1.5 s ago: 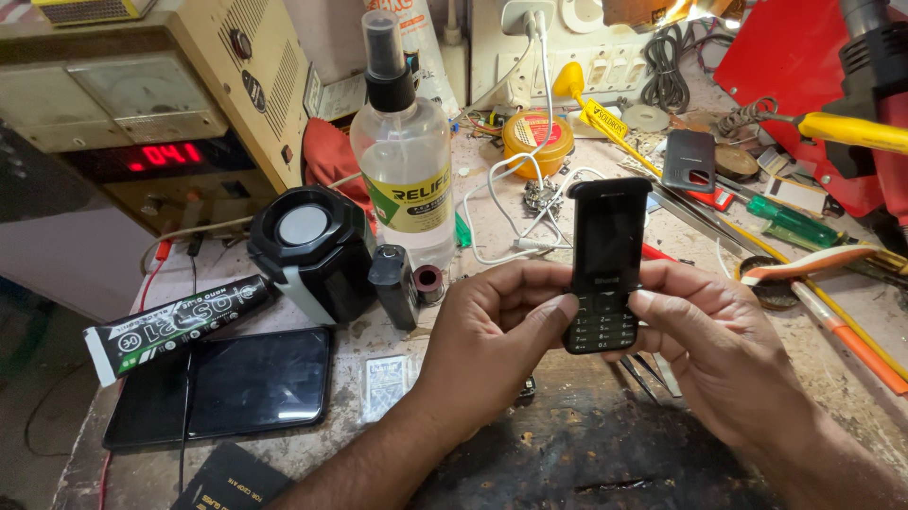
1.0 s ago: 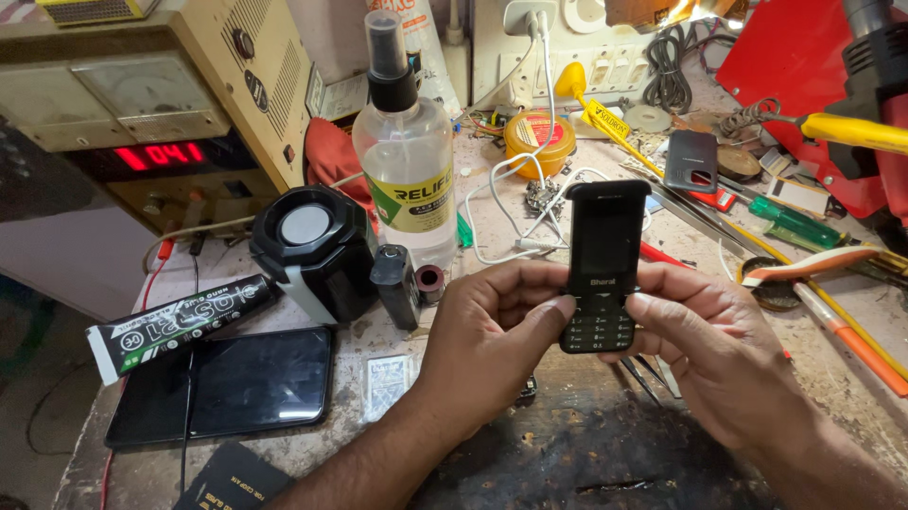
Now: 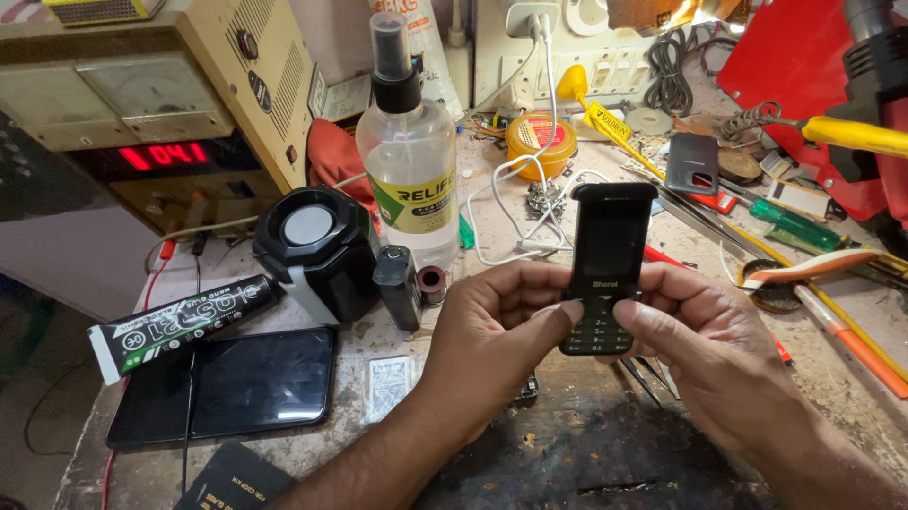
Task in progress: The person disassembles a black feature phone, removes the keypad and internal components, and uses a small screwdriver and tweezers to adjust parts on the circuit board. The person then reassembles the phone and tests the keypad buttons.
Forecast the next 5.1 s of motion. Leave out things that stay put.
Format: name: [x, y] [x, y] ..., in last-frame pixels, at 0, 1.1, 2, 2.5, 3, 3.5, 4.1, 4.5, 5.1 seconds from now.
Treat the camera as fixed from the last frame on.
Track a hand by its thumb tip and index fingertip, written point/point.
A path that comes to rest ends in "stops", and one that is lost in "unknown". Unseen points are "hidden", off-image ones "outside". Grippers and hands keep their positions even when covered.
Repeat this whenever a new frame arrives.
black feature phone: [606, 269] [608, 266] [604, 272] [600, 280] [569, 271] [566, 264] [592, 313] [581, 320] [576, 393]
left hand: [576, 312]/[580, 288] [573, 317]/[581, 279] [576, 304]/[552, 253] [578, 309]/[556, 265] [554, 280]/[549, 269] [580, 313]/[566, 258] [582, 330]/[581, 288] [569, 310]/[574, 275] [583, 340]/[574, 318]
right hand: [630, 308]/[606, 294] [634, 306]/[604, 289] [643, 282]/[598, 282] [627, 288]/[589, 286] [575, 375]/[594, 315] [623, 336]/[635, 298] [626, 321]/[617, 294] [623, 322]/[601, 287] [613, 320]/[581, 301]

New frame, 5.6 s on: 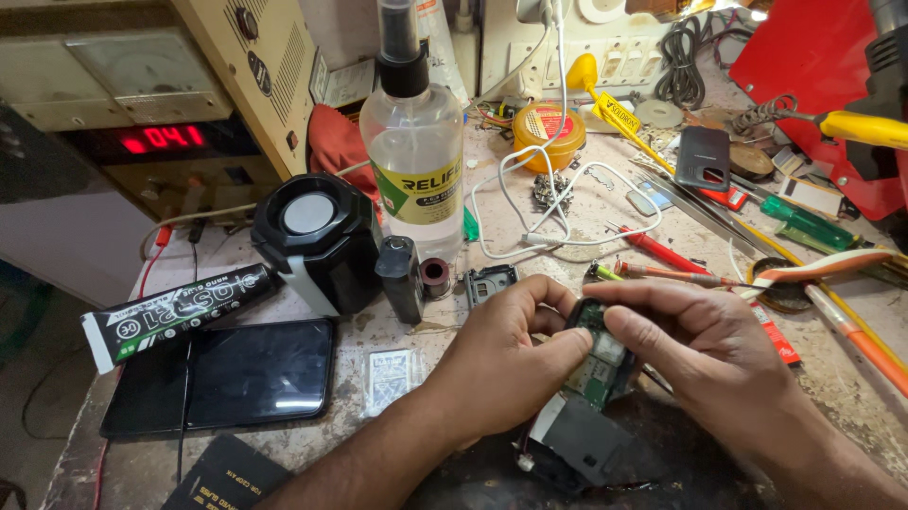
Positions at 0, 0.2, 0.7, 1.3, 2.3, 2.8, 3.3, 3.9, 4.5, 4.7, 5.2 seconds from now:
black feature phone: [585, 397] [584, 402] [567, 415] [573, 406] [588, 409] [589, 408] [592, 408] [595, 405] [602, 408] stops
black tweezers: [655, 380] [653, 364] [649, 328] [643, 289] [705, 333] [702, 326] [705, 321] [728, 322] stops
left hand: [587, 339]/[585, 321] [593, 347]/[606, 344] [581, 373]/[570, 348] [587, 396]/[577, 366] [603, 471]/[562, 389] [607, 472]/[564, 388] [607, 469]/[567, 385] [610, 464]/[572, 388] [610, 466]/[591, 390] [610, 462]/[585, 400] [609, 463]/[583, 404]
right hand: [607, 319]/[588, 297] [648, 312]/[657, 284] [615, 360]/[614, 332] [653, 308]/[649, 252] [651, 367]/[666, 340] [652, 363]/[667, 333] [645, 365]/[662, 332] [656, 354]/[665, 330] [651, 363]/[668, 330] [651, 358]/[664, 330] [643, 364]/[659, 339]

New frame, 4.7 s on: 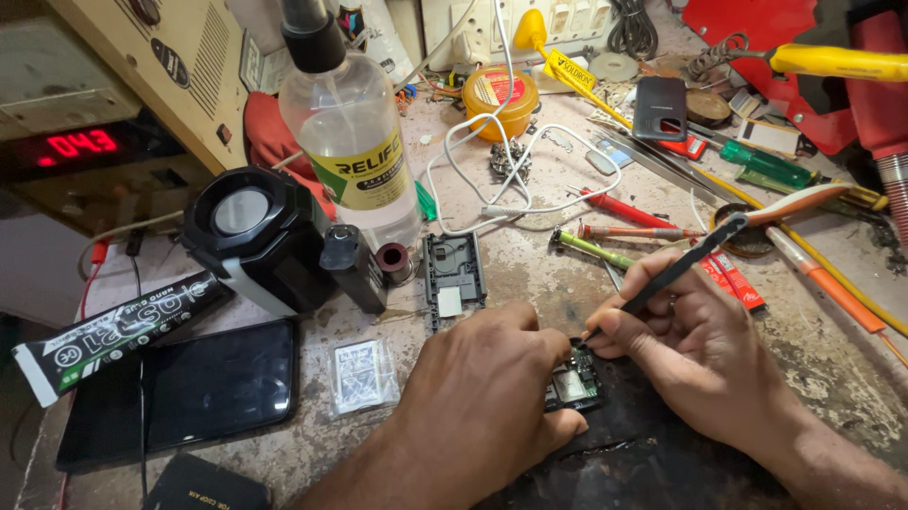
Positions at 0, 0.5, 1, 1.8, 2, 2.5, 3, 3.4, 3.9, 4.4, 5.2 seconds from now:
black feature phone: [565, 381] [568, 380] [570, 383] [575, 383] [574, 385] [596, 349] [587, 301] [578, 247] [546, 298] [557, 335] [562, 351]
black tweezers: [664, 278] [665, 278] [677, 271] [666, 277] [659, 275] [687, 261] [693, 267] [715, 255] [697, 292] [606, 284] [642, 250]
left hand: [576, 436]/[547, 376] [575, 437]/[546, 380] [576, 436]/[543, 388] [583, 439]/[548, 388] [583, 436]/[556, 379] [610, 403]/[612, 323] [629, 384]/[588, 206] [596, 326]/[460, 207] [551, 309]/[545, 257] [571, 331]/[572, 278] [560, 346]/[591, 301]
right hand: [614, 324]/[625, 293] [606, 331]/[620, 303] [625, 311]/[630, 288] [609, 330]/[617, 307] [597, 325]/[608, 301] [658, 294]/[617, 278] [641, 304]/[615, 278] [660, 279]/[636, 265] [601, 334]/[608, 269] [578, 345]/[543, 259] [606, 284]/[597, 259]

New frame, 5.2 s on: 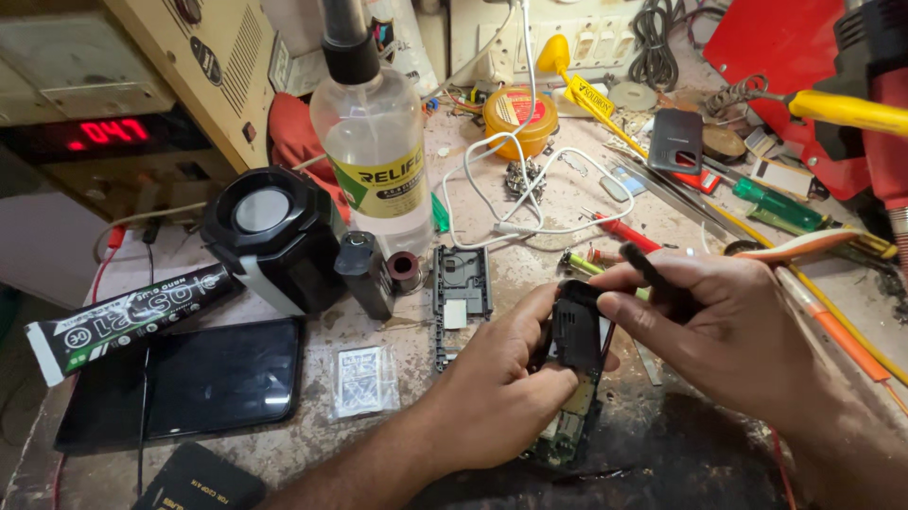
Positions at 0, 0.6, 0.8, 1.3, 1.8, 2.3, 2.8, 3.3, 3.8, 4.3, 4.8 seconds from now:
black feature phone: [570, 374] [565, 375] [560, 368] [561, 373] [570, 387] [568, 346] [560, 341] [578, 346] [576, 348] [580, 356] [583, 357]
black tweezers: [655, 280] [621, 317] [653, 314] [647, 340] [646, 325] [691, 294] [737, 261] [739, 293] [728, 313] [732, 296] [732, 294]
left hand: [570, 370]/[603, 328] [582, 379]/[601, 301] [569, 367]/[579, 301] [560, 383]/[585, 334] [576, 389]/[611, 326] [548, 281]/[571, 288] [540, 286]/[540, 260] [519, 272]/[554, 286] [523, 287]/[559, 280] [537, 302]/[570, 290] [546, 310]/[582, 295]
right hand: [617, 311]/[610, 285] [582, 385]/[578, 294] [597, 360]/[585, 295] [619, 345]/[592, 301] [609, 335]/[594, 293] [743, 235]/[671, 268] [653, 275]/[650, 247] [631, 300]/[633, 274] [620, 313]/[621, 281] [631, 309]/[632, 281] [634, 309]/[635, 280]

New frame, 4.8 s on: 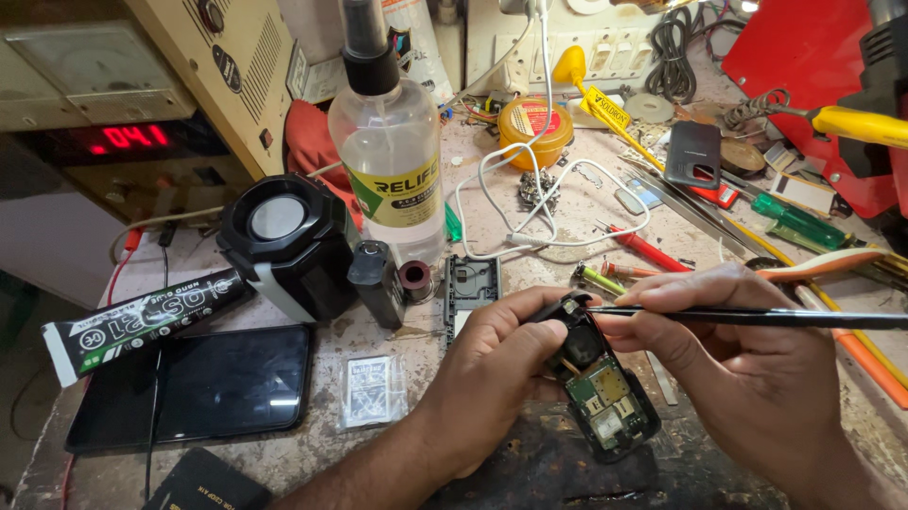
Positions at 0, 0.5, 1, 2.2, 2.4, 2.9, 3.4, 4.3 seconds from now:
black feature phone: [596, 375] [603, 382] [602, 383] [594, 384] [595, 387] [590, 384] [584, 395] [583, 403]
black tweezers: [749, 316] [750, 315] [750, 309] [745, 296] [746, 290] [728, 338] [724, 340] [719, 356]
left hand: [559, 326]/[595, 311] [580, 350]/[611, 310] [576, 348]/[605, 304] [579, 338]/[585, 287] [583, 338]/[577, 295] [574, 331]/[579, 299] [584, 346]/[596, 317] [609, 370]/[607, 324]
right hand: [648, 327]/[649, 298] [651, 331]/[653, 300] [668, 318]/[665, 297] [656, 309]/[650, 284] [668, 298]/[665, 281] [642, 308]/[636, 291] [630, 328]/[641, 294] [636, 333]/[649, 310]

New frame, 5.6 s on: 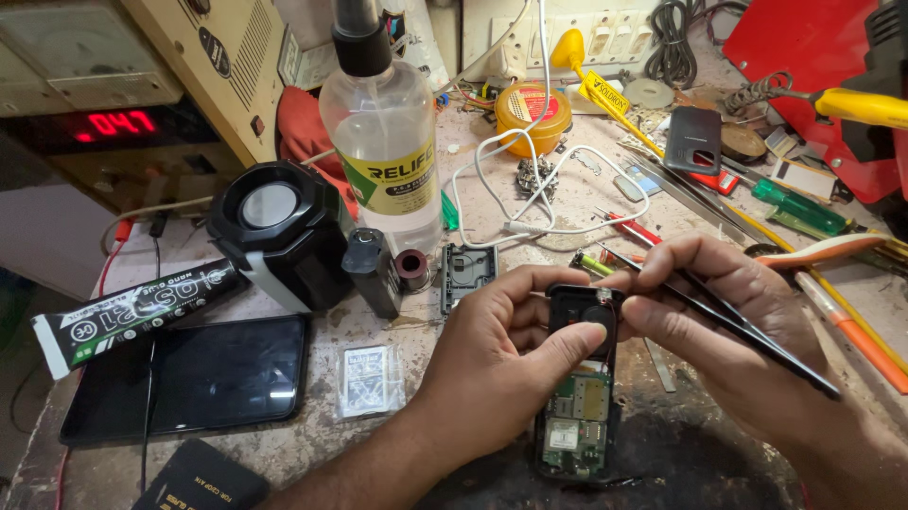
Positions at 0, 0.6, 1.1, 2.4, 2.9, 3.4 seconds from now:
black feature phone: [580, 382] [586, 374] [582, 371] [593, 356] stops
black tweezers: [732, 326] [709, 336] [699, 341] [696, 329] [689, 329] [701, 323]
left hand: [594, 336]/[591, 290] [578, 305]/[571, 286] [572, 305]/[558, 289] [576, 341]/[566, 270] [582, 343]/[576, 281] [590, 333]/[556, 279]
right hand: [643, 312]/[651, 285] [625, 334]/[632, 303] [610, 341]/[618, 303] [619, 332]/[625, 289] [610, 337]/[614, 292] [610, 327]/[613, 297]

